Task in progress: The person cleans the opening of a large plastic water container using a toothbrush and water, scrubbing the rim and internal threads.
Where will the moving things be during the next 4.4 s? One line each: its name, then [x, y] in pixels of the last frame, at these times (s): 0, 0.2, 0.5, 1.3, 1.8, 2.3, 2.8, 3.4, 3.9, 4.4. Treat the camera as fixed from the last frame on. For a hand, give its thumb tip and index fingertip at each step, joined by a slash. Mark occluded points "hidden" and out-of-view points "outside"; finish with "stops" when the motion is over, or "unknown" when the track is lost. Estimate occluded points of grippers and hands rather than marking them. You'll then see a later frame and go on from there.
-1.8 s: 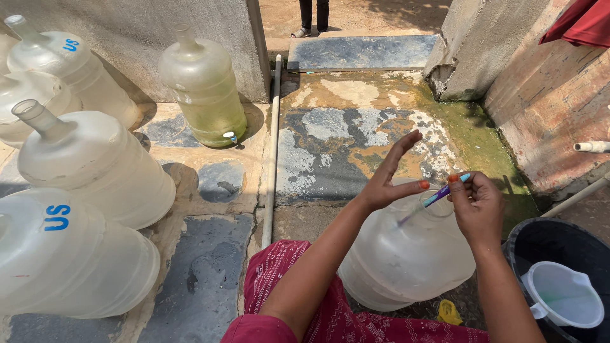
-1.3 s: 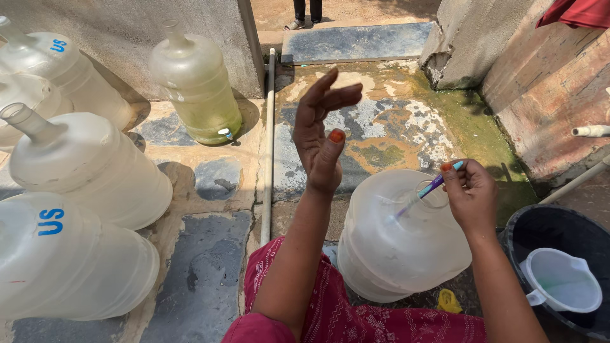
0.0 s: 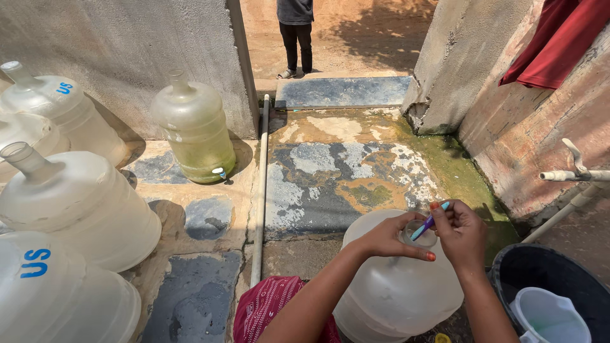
purple and teal toothbrush: [422, 230] [445, 215] [418, 224] [450, 220] [436, 225] [429, 227] [433, 228] [416, 232] [418, 226] [422, 228]
left hand: [429, 255]/[427, 219] [427, 258]/[420, 222] [428, 256]/[425, 221] [422, 258]/[430, 226] [410, 238]/[426, 221] [408, 237]/[429, 223] [408, 239]/[429, 227] [370, 177]/[338, 144] [420, 244]/[424, 197] [480, 312]/[498, 293]
right hand: [437, 199]/[437, 204] [467, 192]/[467, 201] [431, 207]/[433, 211] [476, 193]/[474, 204] [456, 197]/[455, 204] [441, 200]/[442, 207] [446, 201]/[445, 203] [429, 204]/[427, 210] [427, 207]/[425, 210] [431, 200]/[428, 209]

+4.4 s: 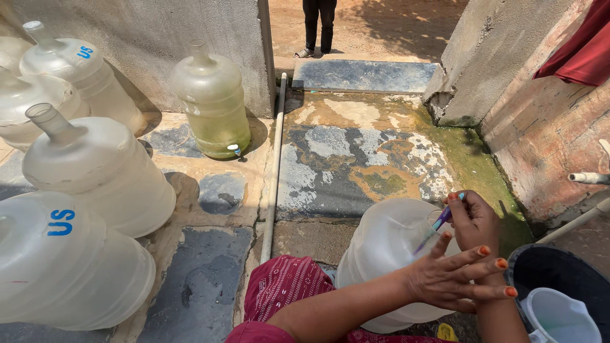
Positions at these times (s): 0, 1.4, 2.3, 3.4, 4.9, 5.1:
purple and teal toothbrush: [439, 222] [498, 210] [450, 221] [452, 218] [437, 221] [437, 221]
left hand: [493, 311]/[516, 293] [433, 244]/[436, 215] [433, 249]/[442, 223] [433, 244]/[439, 220] [428, 240]/[436, 218] [428, 240]/[435, 215]
right hand: [453, 194]/[447, 203] [536, 186]/[524, 196] [476, 195]/[471, 208] [476, 195]/[473, 206] [454, 200]/[453, 204] [457, 202]/[455, 204]

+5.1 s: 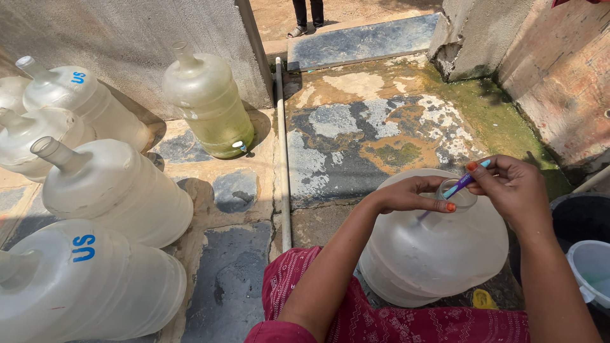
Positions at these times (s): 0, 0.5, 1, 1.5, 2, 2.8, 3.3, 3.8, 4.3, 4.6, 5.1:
purple and teal toothbrush: [454, 190] [454, 189] [463, 194] [460, 197] [459, 198] [454, 197] [464, 194] [453, 194] [483, 185] [454, 195] [456, 195]
left hand: [448, 211]/[454, 182] [452, 211]/[458, 176] [459, 217]/[462, 187] [461, 217]/[463, 184] [460, 219]/[461, 186] outside/[504, 337] [470, 203]/[461, 169] [457, 212]/[464, 184] stops
right hand: [473, 166]/[471, 168] [472, 169]/[474, 172] [483, 168]/[481, 170] [469, 166]/[470, 171] [470, 163]/[472, 173] [463, 167]/[464, 172] [471, 160]/[470, 164] [469, 163]/[467, 165] [519, 147]/[511, 156] [469, 163]/[466, 171] [471, 161]/[467, 170]

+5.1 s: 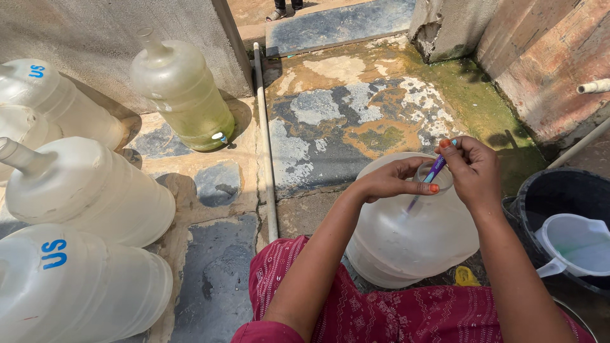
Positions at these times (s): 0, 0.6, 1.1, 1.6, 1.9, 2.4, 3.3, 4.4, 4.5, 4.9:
right hand: [444, 142]/[441, 151] [444, 143]/[440, 152] [447, 143]/[442, 151] [446, 145]/[442, 152] [446, 146]/[442, 153] [443, 148]/[439, 154] [451, 145]/[449, 154] [449, 141]/[448, 146] [449, 141]/[446, 147] [461, 135]/[456, 143]

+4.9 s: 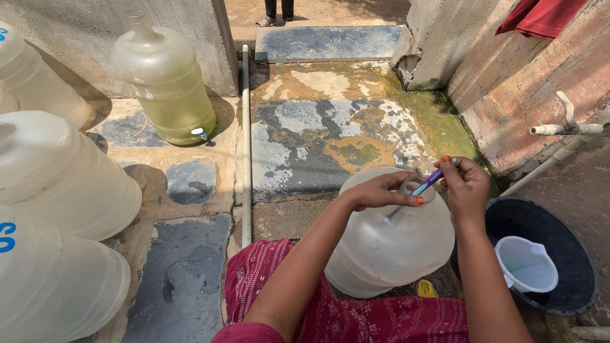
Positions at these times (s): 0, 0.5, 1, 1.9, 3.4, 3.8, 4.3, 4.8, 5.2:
purple and teal toothbrush: [422, 187] [418, 189] [424, 186] [471, 175] [420, 191] stops
right hand: [445, 158]/[439, 164] [435, 162]/[434, 167] [443, 161]/[441, 167] [503, 154]/[494, 164] [429, 168]/[426, 173] [435, 166]/[431, 170] stops

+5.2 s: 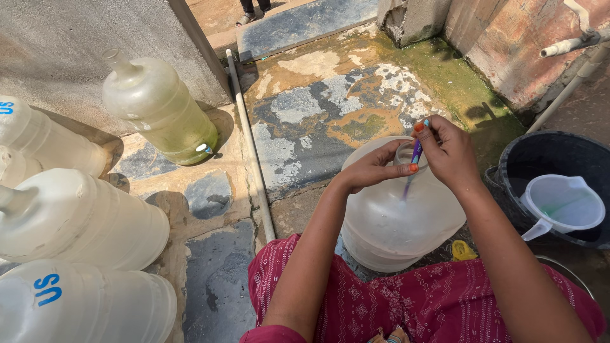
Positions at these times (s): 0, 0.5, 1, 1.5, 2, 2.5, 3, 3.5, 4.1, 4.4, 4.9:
purple and teal toothbrush: [415, 160] [419, 151] [436, 142] [417, 159] [413, 148] [413, 147] [415, 150] [415, 157] [420, 161] [422, 162] [417, 150]
right hand: [418, 125]/[417, 131] [423, 115]/[424, 124] [457, 100]/[451, 118] [422, 121]/[416, 123] [431, 119]/[424, 127] [431, 119]/[431, 129] [433, 120]/[426, 128] [433, 120]/[425, 130] [430, 117]/[421, 133] [428, 118]/[421, 134] [439, 114]/[426, 130]

